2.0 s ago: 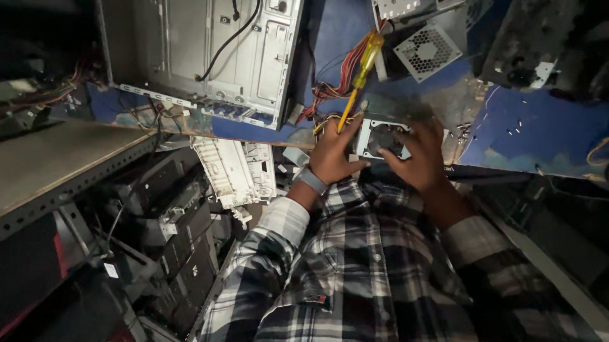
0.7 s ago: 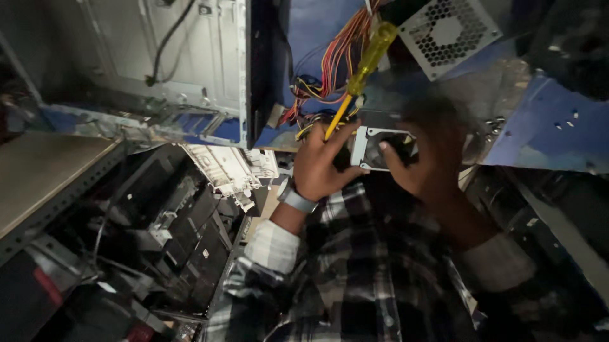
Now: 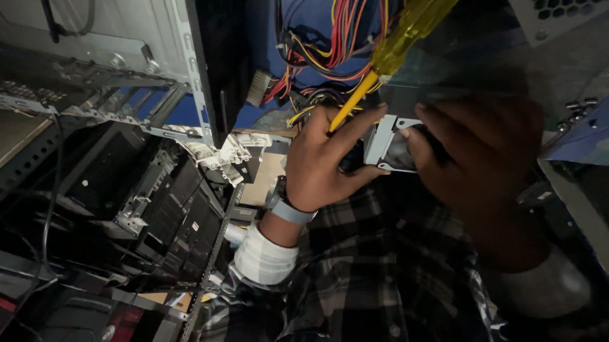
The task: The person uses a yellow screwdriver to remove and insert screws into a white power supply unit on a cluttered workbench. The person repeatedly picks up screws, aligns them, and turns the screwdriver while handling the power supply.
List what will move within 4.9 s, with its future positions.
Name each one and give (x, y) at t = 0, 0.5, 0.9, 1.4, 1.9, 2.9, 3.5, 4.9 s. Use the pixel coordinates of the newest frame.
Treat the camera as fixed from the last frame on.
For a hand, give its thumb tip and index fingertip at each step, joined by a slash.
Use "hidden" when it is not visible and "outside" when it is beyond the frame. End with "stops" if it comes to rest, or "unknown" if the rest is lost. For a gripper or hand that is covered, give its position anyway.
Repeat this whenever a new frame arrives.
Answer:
yellow screwdriver: (350, 106) (348, 92) (352, 66) (306, 109) (282, 102) (451, 200) (567, 140) (524, 92)
white power supply unit: (438, 141) (440, 138) (449, 127) stops
honeycomb metal fan grille: (563, 8) (563, 8) (563, 8) (563, 8) (563, 8) (563, 8) outside (397, 59)
left hand: (382, 174)/(381, 110) (379, 161)/(375, 94) (368, 134)/(352, 83) (310, 128)/(301, 113) (296, 112)/(291, 111) (421, 182)/(433, 161) outside (408, 87)/outside
right hand: (412, 132)/(427, 111) (401, 113)/(418, 95) (473, 113)/(501, 88) (496, 152)/(507, 134) outside (500, 265)/(549, 234) (549, 194)/(545, 194) (534, 151)/(542, 146)

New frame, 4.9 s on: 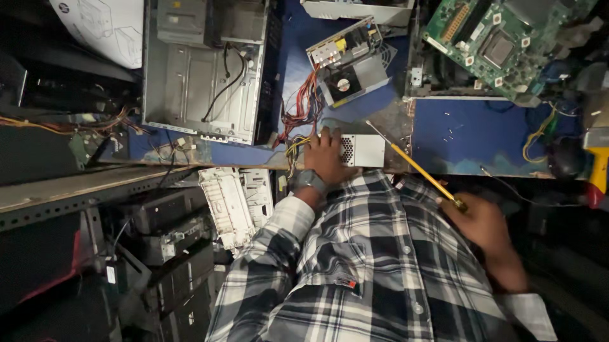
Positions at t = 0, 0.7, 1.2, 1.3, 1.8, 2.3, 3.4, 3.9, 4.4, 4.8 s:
yellow screwdriver: (420, 170) (419, 171) (426, 179) (427, 180) (425, 185) (428, 200) (478, 258) (482, 231) (434, 192) (420, 181)
left hand: (356, 171)/(336, 127) (335, 169)/(324, 125) (339, 170)/(334, 132) (338, 171)/(337, 136) (336, 175)/(341, 137) (335, 185)/(339, 143) (449, 149)/(454, 146) (454, 151)/(454, 146) (339, 137)/(346, 134) (343, 137)/(351, 132)
right hand: (441, 202)/(450, 204) (440, 204)/(449, 205) (444, 213)/(448, 216) (447, 216)/(448, 217) (444, 229)/(449, 227) (442, 241)/(444, 240) (461, 284)/(450, 297) (469, 263)/(465, 270) (459, 226)/(462, 223) (455, 214)/(451, 206)

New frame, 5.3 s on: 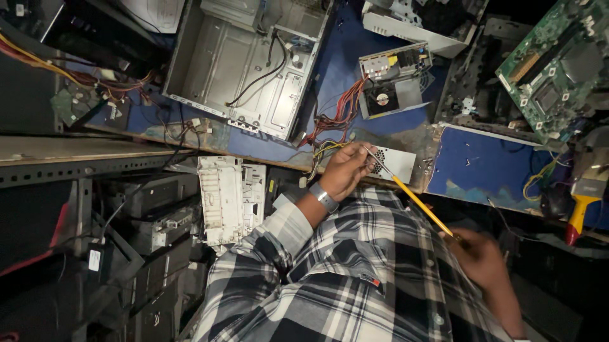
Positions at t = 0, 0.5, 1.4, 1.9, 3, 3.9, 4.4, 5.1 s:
yellow screwdriver: (422, 205) (416, 203) (446, 213) (449, 192) (448, 178) (434, 164) (419, 157) (413, 148)
small metal screw: (367, 149) (361, 139) (390, 155) (391, 158) (393, 158) (383, 151) (376, 146) (375, 145)
left hand: (363, 150)/(369, 147) (359, 145)/(367, 141) (365, 168)/(361, 149) (367, 177)/(371, 146) (368, 176)/(373, 150) (377, 182)/(379, 148) (376, 180)/(379, 147) (374, 177)/(380, 145)
right hand: (448, 243)/(445, 235) (447, 248)/(448, 237) (480, 263)/(489, 250) (489, 226)/(504, 214) (494, 206)/(506, 195) (471, 179)/(475, 173) (444, 171)/(450, 157) (435, 155)/(450, 156)

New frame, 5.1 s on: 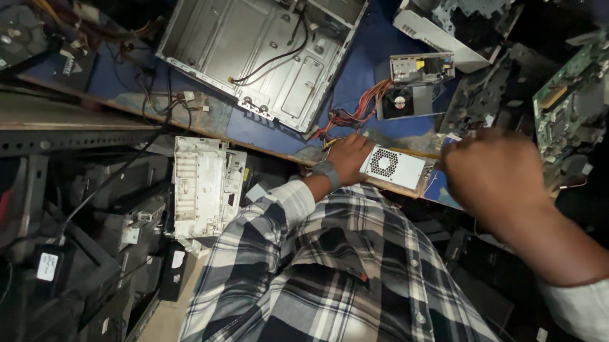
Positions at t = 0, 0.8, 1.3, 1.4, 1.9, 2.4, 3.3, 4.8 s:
yellow screwdriver: (433, 157) (433, 150) (429, 153) (432, 154) (430, 151) (410, 148) (437, 164) (429, 238)
left hand: (363, 177)/(374, 145) (361, 175)/(372, 144) (362, 174)/(372, 143) (363, 172)/(373, 141) (391, 159)/(404, 131) (401, 149)/(407, 145) (418, 163)/(426, 157) (421, 166)/(425, 162)
right hand: (456, 166)/(468, 169) (455, 161)/(471, 155) (458, 166)/(461, 165) (459, 168)/(461, 159) (454, 165)/(447, 143) (422, 148)/(433, 131) (480, 209)/(501, 203) (420, 264)/(412, 270)

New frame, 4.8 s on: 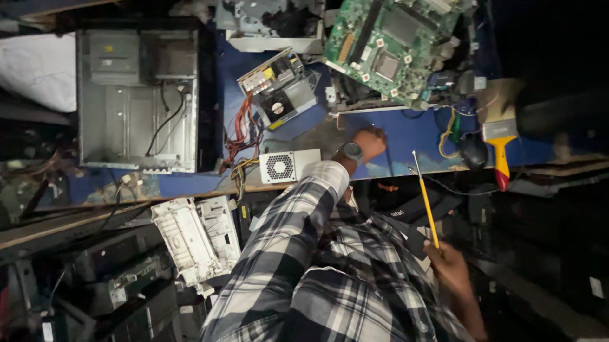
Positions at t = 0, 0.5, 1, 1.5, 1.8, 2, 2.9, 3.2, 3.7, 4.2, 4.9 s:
yellow screwdriver: (429, 211) (432, 209) (419, 202) (393, 164) (378, 159) (361, 173) (365, 182) (373, 193) (374, 215) (365, 213) (364, 198)
small metal screw: hidden hidden hidden hidden (303, 136) (293, 138) (300, 144) (314, 151) (334, 177) (331, 178) (336, 177)
left hand: (381, 143)/(384, 137) (387, 150)/(388, 148) (384, 165)/(380, 157) (356, 162)/(357, 149) (302, 135)/(304, 130) (288, 140)/(292, 135) (292, 145)/(298, 140) (308, 153)/(316, 151) (331, 178)/(337, 176) (329, 176)/(334, 175) (335, 174)/(339, 174)
right hand: (426, 243)/(424, 252) (430, 241)/(427, 250) (416, 232)/(414, 241) (399, 196)/(402, 202) (390, 198)/(391, 187) (385, 208)/(383, 194) (394, 214)/(388, 193) (402, 228)/(401, 211) (410, 253)/(411, 232) (399, 250)/(397, 228) (413, 238)/(408, 219)

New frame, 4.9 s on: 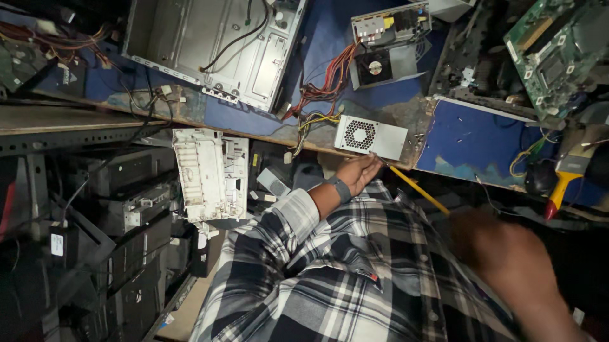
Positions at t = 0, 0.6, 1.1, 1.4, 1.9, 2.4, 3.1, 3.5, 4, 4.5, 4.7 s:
yellow screwdriver: (420, 190) (414, 177) (396, 163) (395, 152) (396, 156) (399, 156) (394, 154) (393, 157) (392, 153) stops
left hand: (374, 152)/(377, 153) (372, 157)/(377, 157) (362, 147)/(365, 137) (387, 169)/(398, 151) (401, 167)/(414, 158) (388, 160)/(411, 145) (387, 166)/(400, 145) (386, 160)/(401, 135) (388, 155)/(403, 134) (397, 160)/(410, 132) (393, 162)/(403, 143)
right hand: (462, 243)/(462, 223) (460, 210)/(450, 200) (427, 191)/(421, 179) (411, 166)/(416, 163) (422, 177)/(443, 164) (417, 176)/(432, 170) (387, 145)/(422, 161) (406, 178)/(415, 156) (413, 176)/(416, 152) (417, 182)/(417, 156) (390, 149)/(417, 152)

